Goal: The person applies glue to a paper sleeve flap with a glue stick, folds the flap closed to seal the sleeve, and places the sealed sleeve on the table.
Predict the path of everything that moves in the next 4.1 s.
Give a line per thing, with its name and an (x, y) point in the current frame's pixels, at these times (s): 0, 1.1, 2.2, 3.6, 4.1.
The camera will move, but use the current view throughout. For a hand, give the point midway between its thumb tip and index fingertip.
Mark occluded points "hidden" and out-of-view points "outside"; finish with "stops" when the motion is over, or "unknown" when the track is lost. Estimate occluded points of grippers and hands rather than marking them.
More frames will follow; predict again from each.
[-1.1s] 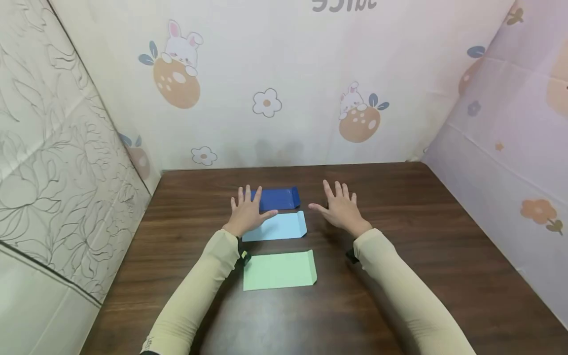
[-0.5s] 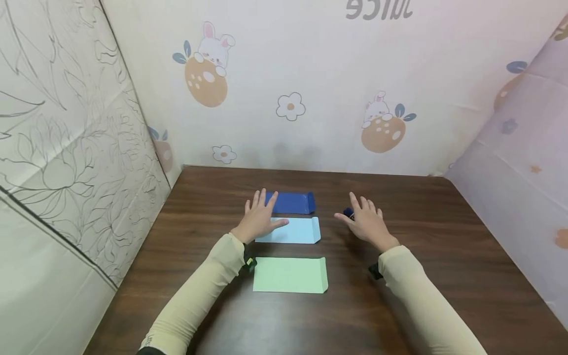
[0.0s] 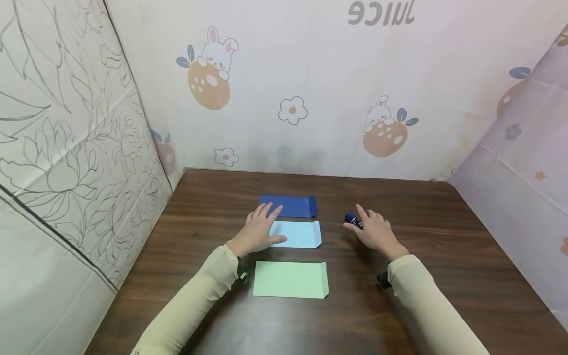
left hand: (293, 223) (298, 258) (295, 280) stops
right hand: (361, 215) (370, 228) (367, 227) (364, 225) (361, 223)

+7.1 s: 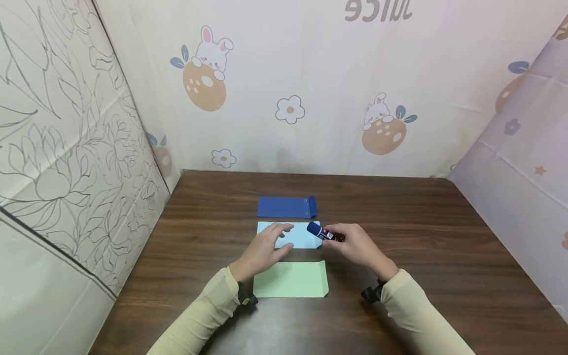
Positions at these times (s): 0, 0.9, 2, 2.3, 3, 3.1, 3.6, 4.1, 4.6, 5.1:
glue stick: (327, 234) (318, 241) (313, 248) (312, 246) (312, 243) (313, 244) (316, 246) stops
dark blue glue stick cap: (313, 228) (306, 235) (300, 240) (297, 238) (298, 234) (300, 236) (301, 237) (292, 234) (290, 235) (287, 231)
left hand: (302, 237) (314, 233) (316, 243) (314, 240) (316, 237) (318, 239) (318, 243) (309, 240) (306, 239) (303, 235)
right hand: (331, 239) (324, 247) (317, 254) (315, 251) (316, 249) (317, 250) (320, 252) stops

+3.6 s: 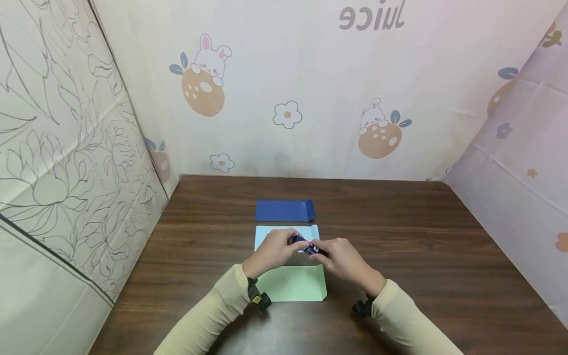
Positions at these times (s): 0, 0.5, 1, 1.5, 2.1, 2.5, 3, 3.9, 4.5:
glue stick: (313, 248) (321, 249) (320, 250) (317, 249) (322, 250) (324, 250) (325, 250) (328, 246) (332, 246)
dark blue glue stick cap: (298, 240) (289, 236) (288, 238) (285, 234) (286, 237) (289, 236) (297, 232) (321, 231) hidden
left hand: (315, 246) (306, 242) (303, 241) (300, 238) (300, 240) (303, 238) (309, 235) (329, 234) (337, 243)
right hand: (318, 255) (326, 255) (324, 256) (322, 254) (326, 255) (328, 255) (328, 256) (332, 251) (335, 250)

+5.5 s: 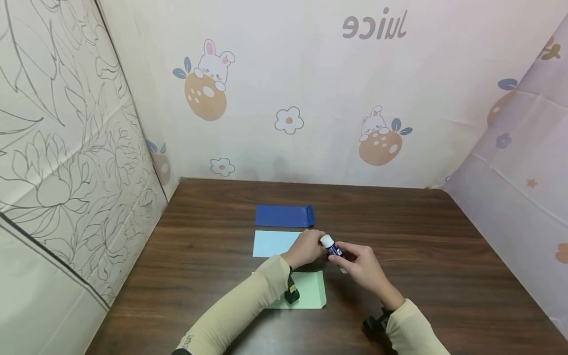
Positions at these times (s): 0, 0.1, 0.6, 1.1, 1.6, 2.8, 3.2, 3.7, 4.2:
glue stick: (335, 251) (334, 251) (334, 250) (334, 248) (330, 250) (322, 250) (318, 247) (316, 243) (314, 243)
left hand: (337, 247) (336, 247) (333, 250) (333, 253) (331, 253) (329, 251) (324, 246) (321, 240) (320, 240)
right hand: (339, 254) (339, 254) (339, 252) (338, 251) (334, 253) (326, 254) (327, 255) (331, 257) (331, 260)

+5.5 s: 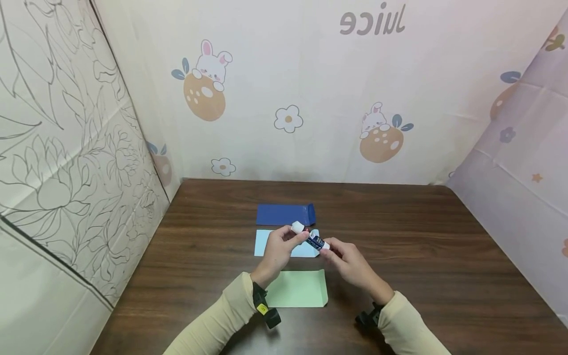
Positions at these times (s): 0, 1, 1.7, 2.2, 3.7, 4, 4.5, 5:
glue stick: (312, 238) (311, 236) (312, 239) (312, 239) (316, 236) (317, 236) (324, 232) (328, 234)
left hand: (316, 235) (315, 234) (316, 235) (317, 235) (318, 236) (320, 237) (316, 243) (310, 251)
right hand: (329, 253) (329, 251) (328, 251) (329, 248) (325, 241) (327, 239) (336, 235) (338, 238)

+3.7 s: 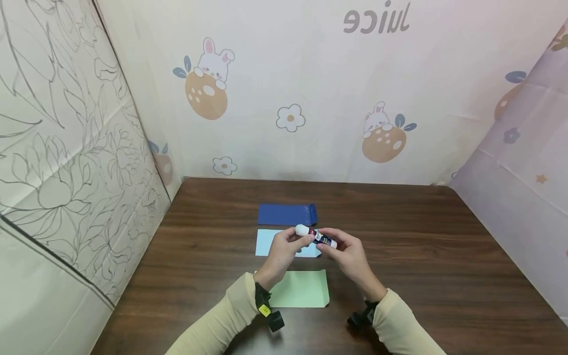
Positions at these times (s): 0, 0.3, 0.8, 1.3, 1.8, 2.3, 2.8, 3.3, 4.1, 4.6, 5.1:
glue stick: (318, 237) (319, 237) (327, 233) (330, 234) (331, 240) (331, 245) (331, 251) (331, 254) (328, 262) (327, 265) (323, 271)
left hand: (320, 237) (323, 237) (318, 244) (312, 251) (309, 263) (310, 279) (309, 285) (308, 290) (307, 285) stops
right hand: (328, 241) (330, 240) (338, 235) (341, 238) (341, 242) (340, 247) (337, 253) (336, 257) (334, 265) (332, 269) (329, 278)

